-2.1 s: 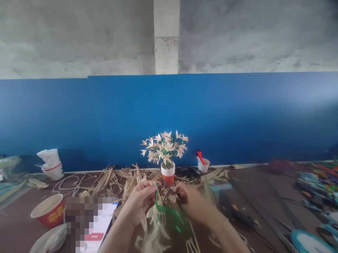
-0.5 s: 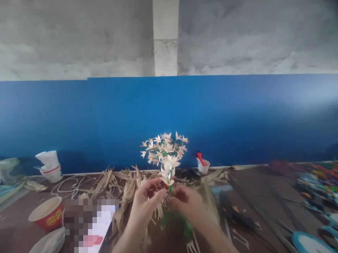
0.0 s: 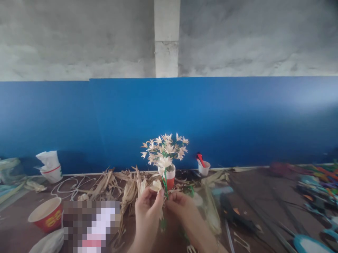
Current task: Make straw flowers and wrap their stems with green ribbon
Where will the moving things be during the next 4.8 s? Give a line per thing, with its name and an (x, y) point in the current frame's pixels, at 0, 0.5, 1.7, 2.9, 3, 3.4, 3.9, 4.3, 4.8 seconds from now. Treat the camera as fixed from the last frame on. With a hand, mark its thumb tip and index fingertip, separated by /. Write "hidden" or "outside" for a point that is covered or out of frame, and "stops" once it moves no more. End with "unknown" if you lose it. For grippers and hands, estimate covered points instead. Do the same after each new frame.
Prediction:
straw flower sprig with green stem: (164, 179) (170, 180) (176, 182) (179, 188) (179, 189) (172, 210) (173, 204) (172, 203) (172, 199)
left hand: (164, 189)/(163, 195) (168, 192)/(165, 200) (175, 195)/(170, 189) (177, 202)/(175, 209) (176, 201)/(174, 207) (175, 210)/(168, 205) (175, 200)/(170, 202) (173, 198)/(168, 201) (167, 193)/(167, 197)
right hand: (165, 201)/(170, 206) (170, 192)/(170, 198) (175, 188)/(178, 193) (182, 183)/(178, 189) (181, 185)/(179, 190) (174, 213)/(172, 212) (178, 202)/(174, 204) (172, 200)/(174, 200) (174, 196)/(176, 196)

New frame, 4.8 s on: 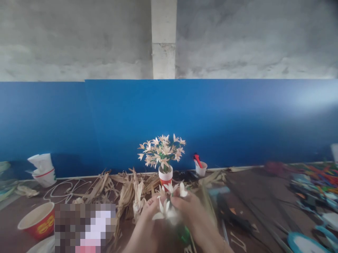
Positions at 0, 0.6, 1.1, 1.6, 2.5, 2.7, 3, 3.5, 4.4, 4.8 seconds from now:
straw flower sprig with green stem: (170, 201) (166, 184) (167, 184) (169, 185) (163, 185) (160, 184) (161, 182) (155, 185) (165, 182) (166, 185)
left hand: (164, 195)/(164, 199) (176, 206)/(170, 207) (173, 201)/(169, 205) (173, 203)/(169, 207) (157, 192)/(155, 189) (159, 191)/(157, 187) (165, 192)/(163, 195) (165, 192)/(161, 198) (167, 194)/(165, 191) (172, 203)/(168, 211)
right hand: (171, 198)/(174, 198) (182, 182)/(174, 185) (173, 196)/(173, 199) (172, 196)/(173, 199) (170, 196)/(169, 198) (166, 199)/(164, 200) (167, 196)/(167, 203) (166, 202)/(167, 199) (165, 199)/(164, 197) (168, 195)/(168, 199)

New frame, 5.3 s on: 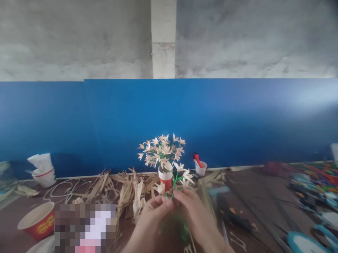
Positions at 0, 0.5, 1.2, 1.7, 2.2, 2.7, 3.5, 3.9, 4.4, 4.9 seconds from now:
straw flower sprig with green stem: (174, 182) (173, 182) (164, 192) (164, 192) (173, 181) (176, 181) (179, 147) (170, 154) (169, 161) (168, 160)
left hand: (171, 200)/(171, 208) (174, 203)/(170, 213) (164, 192)/(162, 191) (161, 190)/(160, 194) (170, 199)/(169, 202) (177, 205)/(173, 201) (136, 179)/(136, 177) (129, 178)/(130, 177) (125, 178)/(124, 172) (141, 183)/(143, 181)
right hand: (173, 190)/(174, 201) (173, 195)/(174, 196) (164, 203)/(168, 207) (165, 199)/(167, 204) (170, 191)/(171, 193) (176, 188)/(177, 191) (175, 154)/(172, 157) (169, 162)/(168, 165) (170, 170)/(173, 169) (158, 200)/(157, 203)

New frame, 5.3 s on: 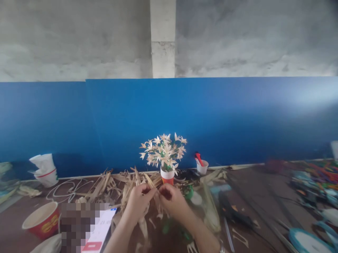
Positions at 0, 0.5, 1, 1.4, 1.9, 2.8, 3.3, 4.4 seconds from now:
small dark scissors: hidden hidden (177, 197) (173, 195) (165, 194) (163, 201) (167, 200) (154, 212)
dried corn husk piece: (152, 185) (147, 184) (148, 183) (142, 178) (148, 187) (144, 194) (145, 195) hidden
left hand: (155, 187)/(153, 194) (146, 177)/(145, 181) (148, 179)/(141, 182) (139, 179)/(134, 181) (148, 186)/(142, 188) (145, 194)/(139, 197) (157, 199)/(155, 196) unknown
right hand: (162, 194)/(159, 195) (186, 208)/(179, 206) (186, 207)/(176, 200) (174, 200)/(170, 196) (162, 201)/(163, 199) (154, 206)/(159, 210) (158, 208)/(162, 200) (150, 227)/(153, 227)

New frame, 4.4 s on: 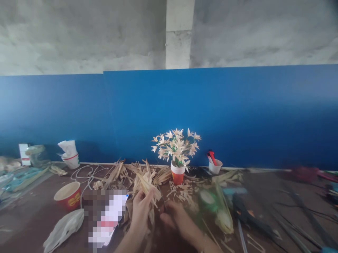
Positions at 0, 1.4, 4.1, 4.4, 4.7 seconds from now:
small dark scissors: (164, 204) hidden (172, 197) stops

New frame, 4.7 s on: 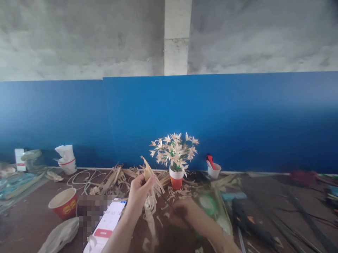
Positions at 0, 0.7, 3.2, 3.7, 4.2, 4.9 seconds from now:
dried corn husk piece: (152, 176) (151, 176) (155, 177) (155, 177) (150, 177) (153, 185)

